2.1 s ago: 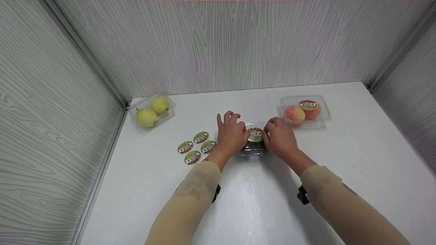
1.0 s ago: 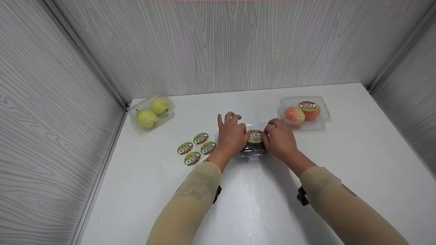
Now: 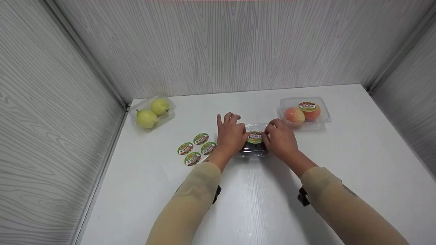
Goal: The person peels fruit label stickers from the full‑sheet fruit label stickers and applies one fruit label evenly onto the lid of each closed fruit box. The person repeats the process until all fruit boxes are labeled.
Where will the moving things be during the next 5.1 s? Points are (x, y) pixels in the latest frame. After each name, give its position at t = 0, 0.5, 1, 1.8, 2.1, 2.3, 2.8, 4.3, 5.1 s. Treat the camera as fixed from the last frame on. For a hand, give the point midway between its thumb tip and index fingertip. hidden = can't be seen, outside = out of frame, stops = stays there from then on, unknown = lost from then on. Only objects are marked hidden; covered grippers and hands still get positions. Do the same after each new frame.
right hand: (262, 131) (261, 122) (258, 122) (258, 124) (258, 124) stops

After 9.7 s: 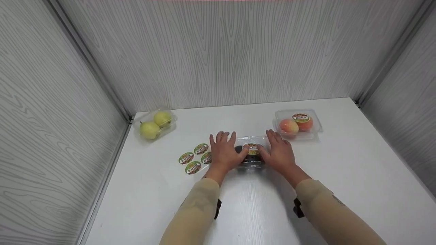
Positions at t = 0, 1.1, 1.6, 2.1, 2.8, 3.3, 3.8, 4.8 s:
oval fruit label sticker: (251, 149) (251, 149) (251, 149) (251, 147) (251, 142) (252, 138) (252, 133) (254, 125)
clear box of dark plums: (250, 152) (250, 152) (250, 152) (249, 151) (249, 146) (250, 142) (250, 137) (252, 129)
left hand: (238, 136) (239, 155) (238, 158) (238, 154) (237, 148) (239, 144) unknown
right hand: (260, 136) (262, 156) (263, 157) (263, 153) (262, 147) (263, 143) (263, 138) (264, 129)

